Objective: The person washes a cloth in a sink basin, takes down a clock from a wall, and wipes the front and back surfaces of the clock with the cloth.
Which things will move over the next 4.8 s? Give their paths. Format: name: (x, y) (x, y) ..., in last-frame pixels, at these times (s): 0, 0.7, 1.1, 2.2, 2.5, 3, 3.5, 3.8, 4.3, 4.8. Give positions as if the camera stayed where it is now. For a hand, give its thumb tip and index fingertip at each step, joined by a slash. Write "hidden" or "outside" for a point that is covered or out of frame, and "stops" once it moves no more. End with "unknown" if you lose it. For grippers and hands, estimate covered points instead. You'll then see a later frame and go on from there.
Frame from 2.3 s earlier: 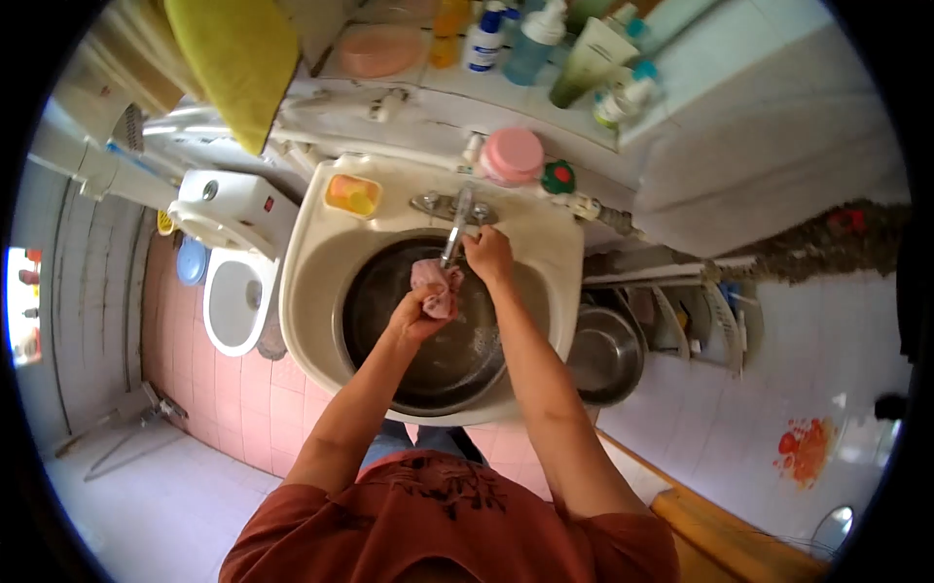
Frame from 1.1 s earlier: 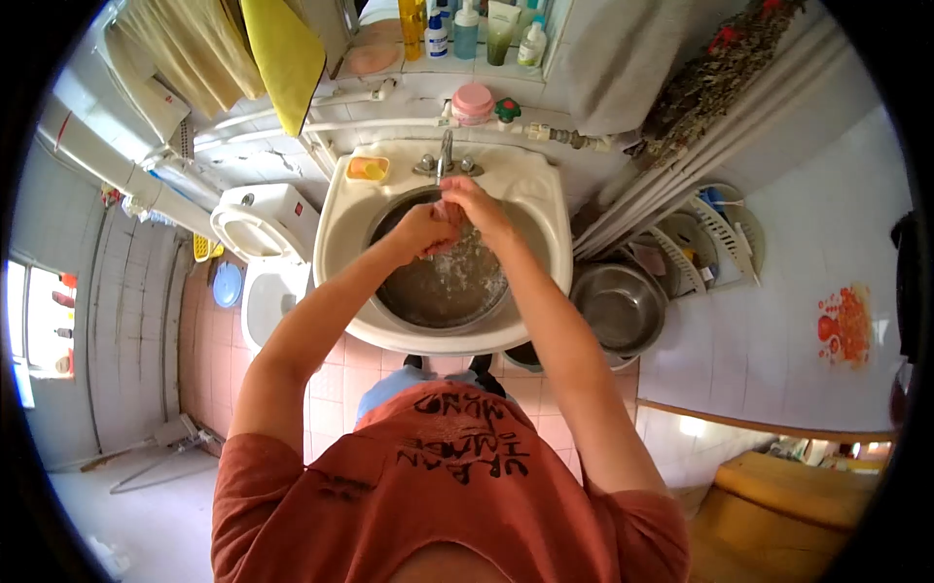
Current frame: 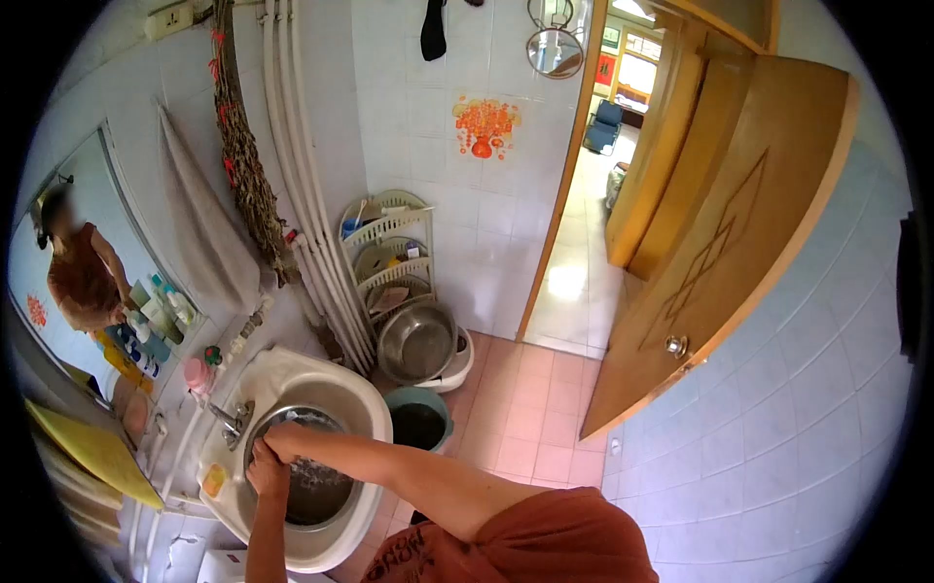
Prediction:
pink cloth: (267, 453) (227, 443) (236, 460) (298, 452) (310, 456) (324, 466) (262, 494) (325, 435) (562, 309) (612, 254)
left hand: (285, 449)/(258, 438) (220, 448)/(227, 440) (250, 452)/(248, 453) (312, 462)/(302, 470) (320, 472)/(309, 478) (335, 486)/(316, 485) (269, 491)/(263, 488) (338, 444)/(314, 430) (552, 306)/(550, 297) (612, 252)/(607, 247)
right hand: (289, 454)/(282, 447) (199, 408)/(181, 417) (206, 443)/(202, 449) (293, 442)/(291, 446) (307, 451)/(305, 453) (317, 464)/(318, 462) (297, 467)/(297, 452) (326, 437)/(321, 422) (565, 294)/(554, 297) (615, 243)/(610, 246)

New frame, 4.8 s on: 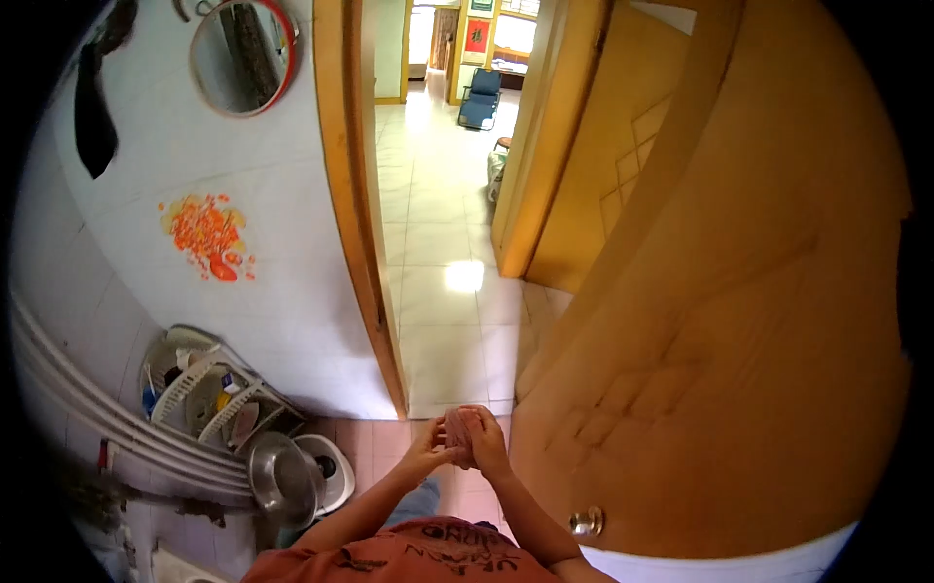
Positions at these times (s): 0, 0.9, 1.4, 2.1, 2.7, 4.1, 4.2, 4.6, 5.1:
pink cloth: (460, 434) (470, 218) (452, 163) (386, 120) (369, 106) (403, 88) (406, 86) (417, 83) (420, 68)
left hand: (457, 443)/(452, 416) (444, 226)/(448, 226) (443, 190)/(444, 193) (401, 117)/(398, 112) (361, 106)/(366, 105) (397, 84)/(398, 85) (401, 79)/(402, 80) (410, 79)/(411, 81) (412, 71)/(411, 70)
right hand: (463, 413)/(459, 407) (486, 188)/(483, 195) (443, 146)/(440, 145) (398, 118)/(397, 124) (375, 103)/(374, 107) (416, 90)/(416, 93) (416, 92)/(416, 95) (431, 83)/(429, 86) (433, 65)/(432, 65)

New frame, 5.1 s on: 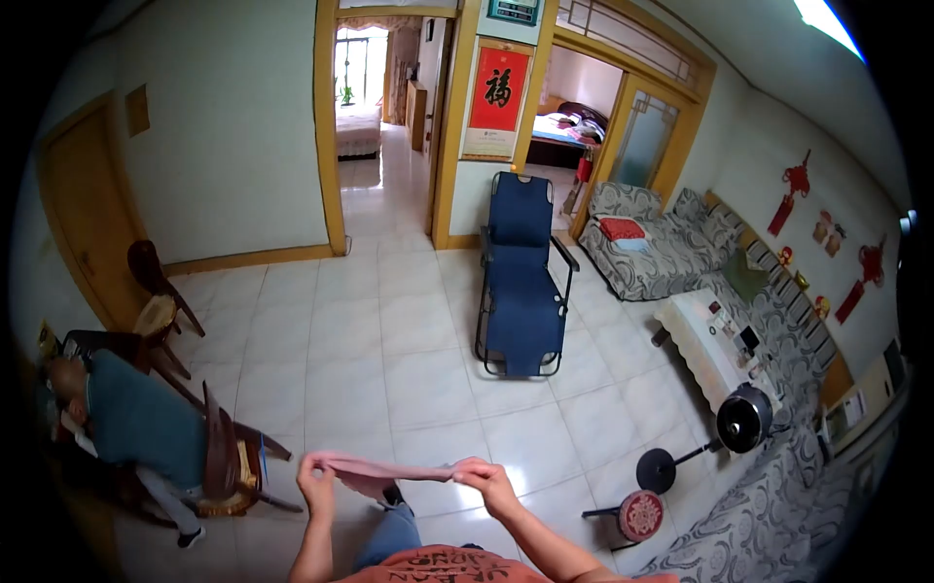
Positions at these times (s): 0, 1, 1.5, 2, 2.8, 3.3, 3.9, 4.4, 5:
pink cloth: (376, 475) (408, 238) (445, 209) (448, 166) (500, 115) (514, 103) (526, 120) (532, 115) (543, 72)
left hand: (334, 464)/(328, 457) (425, 229)/(416, 222) (459, 214)/(450, 204) (439, 144)/(455, 153) (448, 137)/(450, 141) (448, 130)/(451, 134) (449, 131)/(452, 135) (469, 134)/(472, 137) (491, 74)/(493, 69)
right hand: (455, 475)/(450, 473) (417, 237)/(403, 238) (446, 193)/(430, 197) (439, 172)/(455, 171) (506, 109)/(505, 108) (513, 99)/(516, 99) (528, 115)/(530, 119) (529, 110)/(537, 113) (542, 68)/(551, 64)

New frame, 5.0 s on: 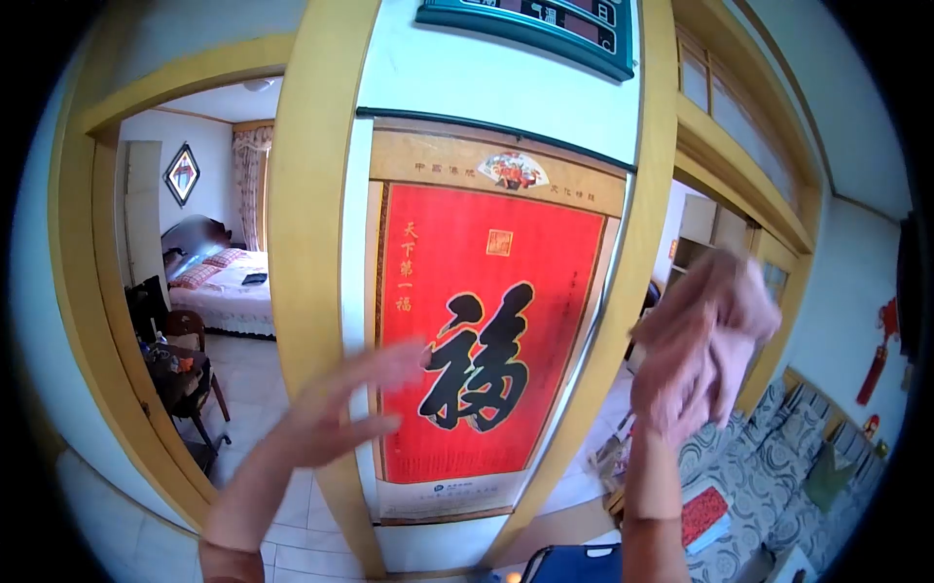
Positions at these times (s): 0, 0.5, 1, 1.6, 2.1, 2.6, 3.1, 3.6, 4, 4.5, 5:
pink cloth: (703, 344) (619, 60) (509, 30) (617, 74) (501, 27) (614, 38) (504, 12) (603, 40) hidden hidden hidden
left hand: (403, 424)/(418, 374) (408, 63)/(438, 5) (404, 62)/(425, 5) (422, 48)/outside (422, 41)/(442, 1) (418, 42)/outside (421, 46)/(438, 16) (423, 52)/(436, 24) (437, 55)/(457, 6) (431, 54)/(445, 5) (420, 484)/(415, 440)
right hand: (700, 317)/(741, 291) (582, 35)/(604, 8) (467, 23)/outside (594, 54)/(600, 36) (459, 4)/outside (585, 15)/outside outside (569, 17)/(566, 19) (517, 62)/(522, 56) (452, 77)/(457, 68) (401, 96)/(405, 83)

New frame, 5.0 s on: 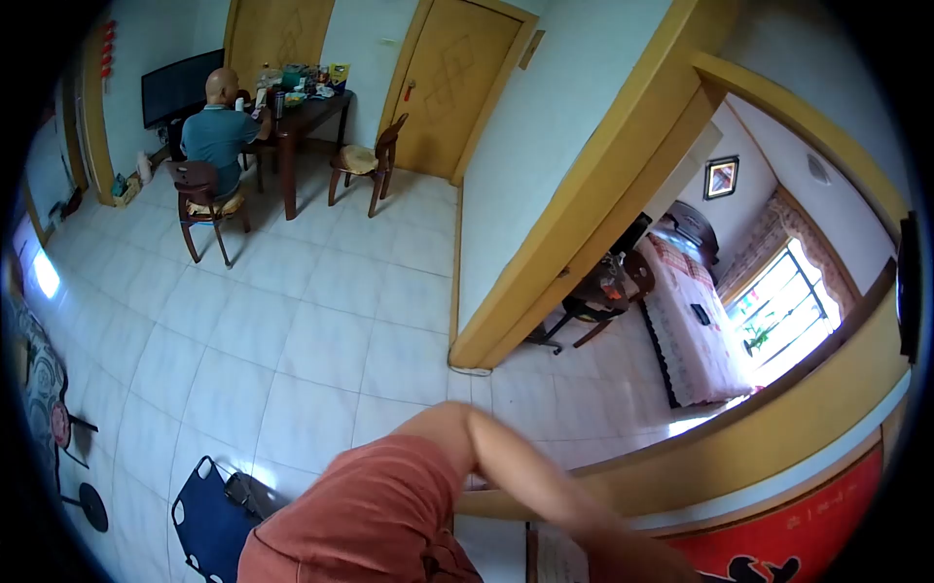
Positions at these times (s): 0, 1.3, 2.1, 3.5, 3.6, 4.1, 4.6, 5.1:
left hand: outside (780, 344)/(790, 328) unknown

